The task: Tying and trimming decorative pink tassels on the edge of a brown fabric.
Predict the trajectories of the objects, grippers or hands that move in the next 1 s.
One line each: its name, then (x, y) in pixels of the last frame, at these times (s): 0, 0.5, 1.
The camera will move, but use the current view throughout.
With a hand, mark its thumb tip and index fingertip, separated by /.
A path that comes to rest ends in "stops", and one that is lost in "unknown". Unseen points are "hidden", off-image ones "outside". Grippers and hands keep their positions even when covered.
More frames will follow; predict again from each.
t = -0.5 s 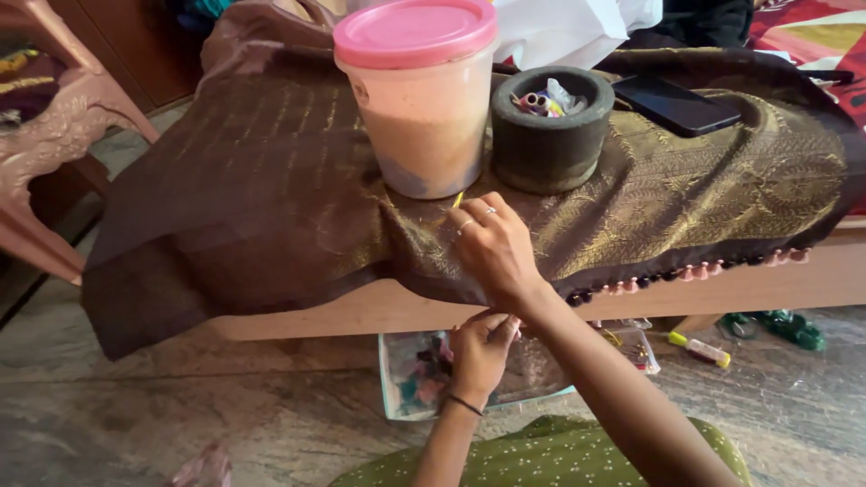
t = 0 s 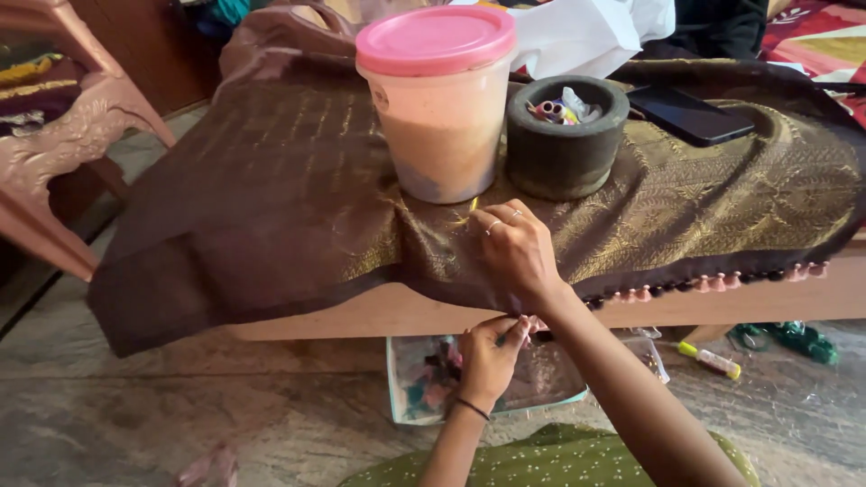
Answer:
right hand: (472, 235)/(473, 216) (507, 224)/(510, 220) (486, 250)/(490, 243)

